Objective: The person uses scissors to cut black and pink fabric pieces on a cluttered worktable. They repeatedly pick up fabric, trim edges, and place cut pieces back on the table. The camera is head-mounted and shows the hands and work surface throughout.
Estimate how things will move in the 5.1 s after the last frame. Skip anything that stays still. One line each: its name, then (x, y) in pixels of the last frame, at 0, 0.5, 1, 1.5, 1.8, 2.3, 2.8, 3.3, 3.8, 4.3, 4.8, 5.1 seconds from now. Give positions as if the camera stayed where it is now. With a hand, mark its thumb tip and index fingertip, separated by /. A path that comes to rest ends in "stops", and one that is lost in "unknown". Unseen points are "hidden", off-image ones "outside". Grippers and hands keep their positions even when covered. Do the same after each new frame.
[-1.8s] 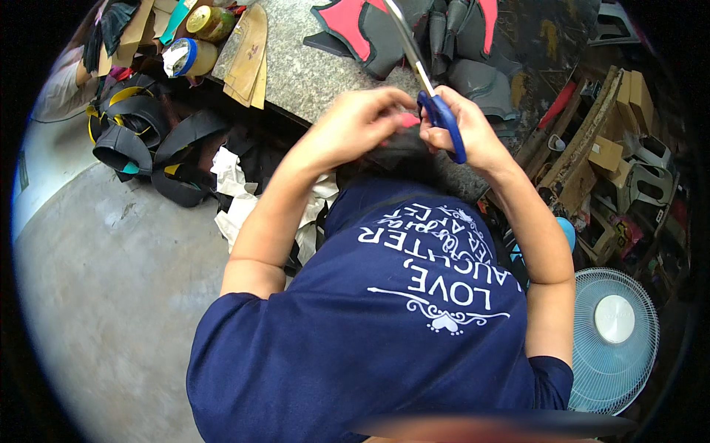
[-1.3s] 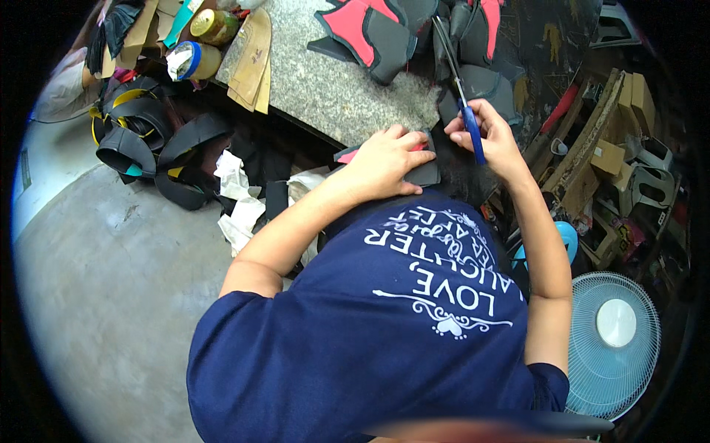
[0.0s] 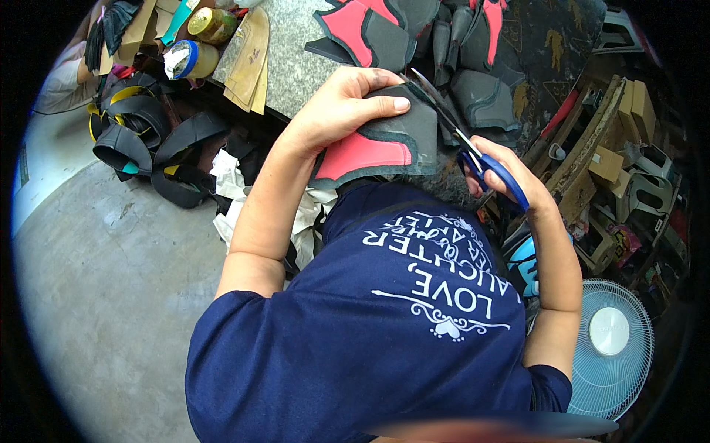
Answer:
blue-handled scissors: (466, 144) (463, 146) (465, 156) (482, 155) (453, 153) (450, 142) (459, 118) (463, 103) (449, 89) (468, 85) (497, 78) (495, 134)
black and pink fabric piece: (383, 142) (381, 141) (387, 152) (383, 114) (374, 113) (372, 116) (392, 142) (425, 177) stops
black and pink fabric piece: (366, 35) (366, 35) (366, 35) (366, 35) (366, 35) (366, 35) (366, 35) (356, 18) (360, 20) (364, 46) (461, 140) (427, 168)
left hand: (406, 106)/(410, 97) (402, 105)/(410, 96) (411, 112)/(419, 106) (342, 56)/(336, 41) (339, 80)/(319, 66) (336, 104)/(312, 95) (386, 116)/(363, 77) (390, 63)/(383, 27) (365, 66)/(359, 31) (365, 64)/(336, 44) (462, 154)/(460, 94) (446, 119)/(441, 108)
right hand: (472, 178)/(473, 169) (465, 181)/(475, 172) (460, 185)/(472, 179) (483, 182)/(471, 176) (448, 183)/(460, 169) (450, 152)/(443, 171) (451, 136)/(450, 145) (469, 121)/(457, 133) (455, 95)/(444, 117) (463, 105)/(465, 115) (467, 137)/(475, 101) (487, 170)/(483, 159)

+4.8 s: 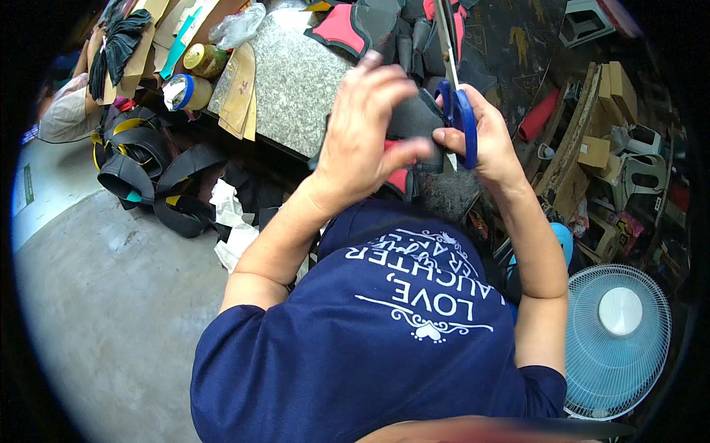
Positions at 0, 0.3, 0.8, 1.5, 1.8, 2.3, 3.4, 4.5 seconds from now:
blue-handled scissors: (451, 75) (462, 128) (461, 163) (452, 166) (491, 132) (490, 134) (455, 107) (462, 101)
black and pink fabric piece: (408, 124) (380, 158) (381, 170) (388, 168) (414, 133) stops
left hand: (429, 149)/(416, 93) (411, 120)/(408, 113) (409, 122)/(406, 114) (407, 132)/(405, 127) (411, 133)/(403, 100) (416, 75)/(404, 69) (407, 55)/(397, 46) (416, 56)/(407, 48)
right hand: (432, 133)/(437, 101) (457, 162)/(456, 156) (465, 195)/(475, 189) (454, 189)/(464, 188) (484, 155)/(485, 161) (483, 159)/(482, 162) (472, 118)/(442, 146) (480, 108)/(451, 141)

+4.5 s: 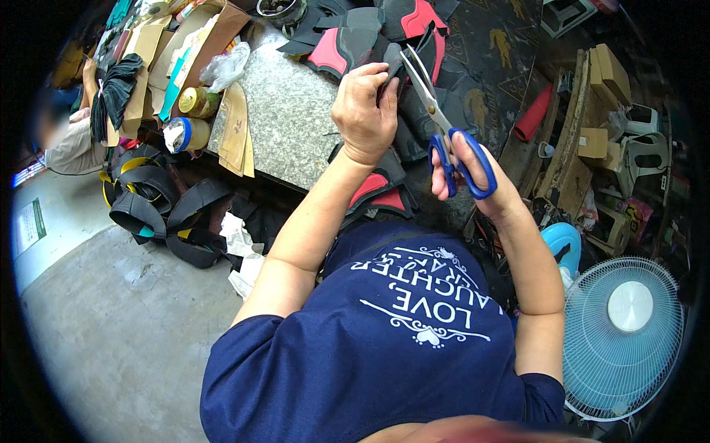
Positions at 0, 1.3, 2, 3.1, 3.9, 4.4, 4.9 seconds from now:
blue-handled scissors: (440, 122) (459, 176) (451, 185) (478, 158) (497, 148) (461, 119) (414, 69)
black and pink fabric piece: (389, 200) (389, 200) hidden (401, 209) (362, 134) stops
black and pink fabric piece: (392, 69) (371, 180) (373, 190) (376, 179) (319, 121) (301, 126) (301, 126)
left hand: (393, 81)/(381, 76) (397, 136)/(392, 129) (398, 148)/(393, 142) (388, 192)/(376, 134) (331, 107)/(308, 57) (343, 49)/(330, 33) (321, 52)/(316, 45)
right hand: (458, 127)/(435, 162) (469, 207)/(472, 204) (455, 215)/(468, 213) (470, 184)/(473, 185) (491, 169)/(489, 175) (466, 139)/(453, 150) (424, 72)/(424, 105)

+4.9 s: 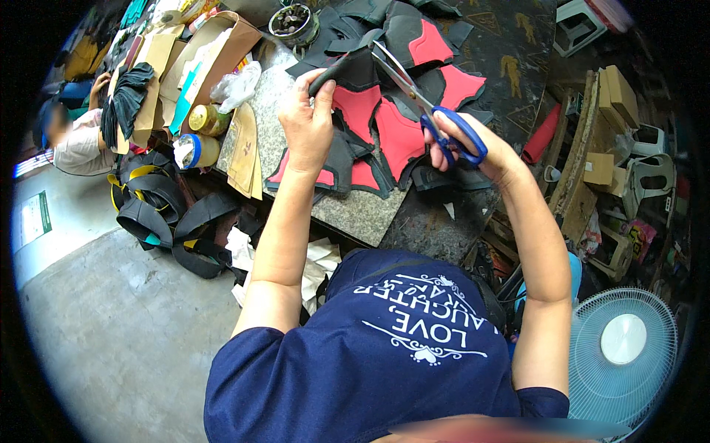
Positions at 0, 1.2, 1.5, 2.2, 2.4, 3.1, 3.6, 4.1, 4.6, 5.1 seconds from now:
blue-handled scissors: (424, 105) (420, 95) (443, 90) (468, 187) (470, 207) (459, 207) (467, 208) (458, 211) (470, 200) (454, 203)
black and pink fabric piece: (355, 91) (360, 99) (372, 105) (404, 201) (399, 199) (400, 172) (406, 176) (391, 217) (362, 185) (381, 208)
left hand: (332, 82)/(326, 74) (338, 100)/(333, 87) (373, 135)/(375, 115) (427, 173)/(427, 162) (420, 168)/(420, 158) (397, 149)/(384, 136) (406, 164)/(396, 151) (412, 180)/(412, 171) (372, 150)/(374, 141) (400, 174)/(400, 163)
right hand: (433, 109)/(432, 142) (433, 99)/(441, 132) (441, 118)/(444, 132) (470, 217)/(463, 210) (475, 239)/(471, 231) (473, 243)/(459, 243) (474, 231)/(471, 245) (467, 249)/(471, 247) (471, 235)/(470, 232) (463, 243)/(466, 238)

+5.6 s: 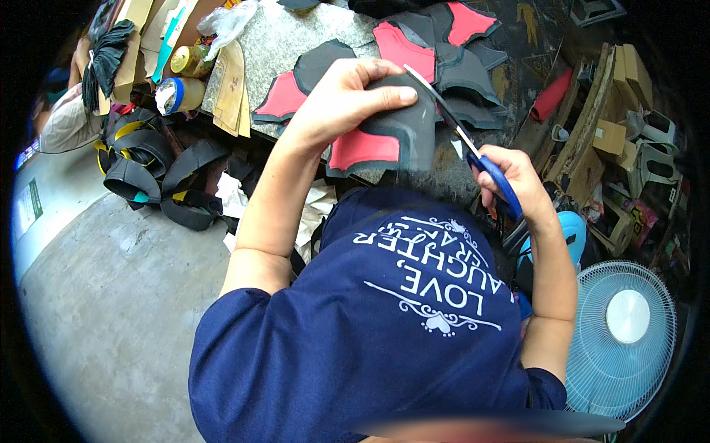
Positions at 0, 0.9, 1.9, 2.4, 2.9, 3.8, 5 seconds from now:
blue-handled scissors: (466, 142) (497, 120) (487, 121) (480, 86) (478, 139) (442, 138) (513, 68)
black and pink fabric piece: (384, 133) (308, 59) stops
black and pink fabric piece: (406, 47) (406, 47) (419, 72) (416, 82) (382, 71) (364, 83) (456, 86)
left hand: (407, 94)/(410, 88) (372, 55)/(381, 9) (412, 62)/(404, 41) (408, 78)/(398, 60) (370, 51)/(357, 38) (338, 50)/(326, 26) (479, 160)/(491, 94)
right hand: (473, 173)/(480, 179) (507, 135)/(489, 154) (503, 141)/(481, 161) (501, 97)/(491, 128) (504, 145)/(477, 181) (456, 154)/(448, 176) (477, 109)/(478, 86)

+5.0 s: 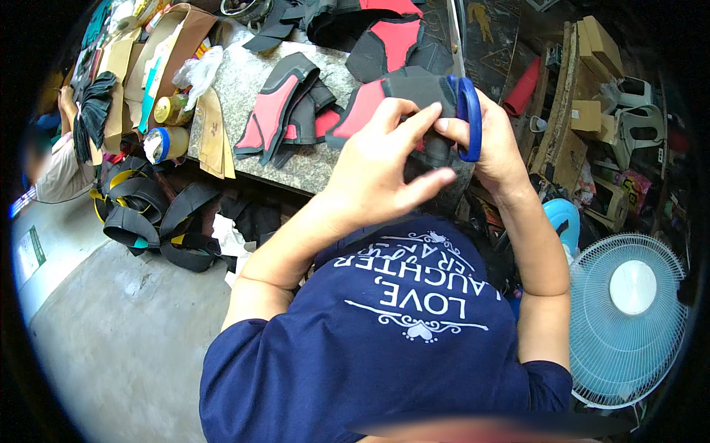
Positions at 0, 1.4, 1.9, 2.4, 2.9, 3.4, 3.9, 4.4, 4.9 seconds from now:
blue-handled scissors: (460, 72) (438, 141) (481, 107) (498, 124) (438, 139) (431, 119) (413, 129) (420, 86) (463, 67)
black and pink fabric piece: (394, 105) (305, 116) (276, 102) stops
black and grey fabric piece: (421, 85) (421, 85) (421, 85) (428, 63) (335, 23) (314, 51) (289, 63) (300, 64) (387, 104)
left hand: (442, 168)/(440, 103) (292, 74)/(288, 61) (327, 87)/(278, 49) (399, 89)/(389, 59) (335, 61)/(330, 51) (354, 97)/(347, 84) (319, 93)/(325, 85) (350, 106)/(350, 105) (276, 93)/(275, 70)
right hand: (432, 119)/(432, 96) (461, 160)/(433, 178) (493, 120)/(465, 138) (504, 141)/(479, 151) (468, 155)/(432, 183) (469, 120)/(419, 165) (454, 123)/(411, 178) (424, 102)/(412, 125) (435, 108)/(443, 78)

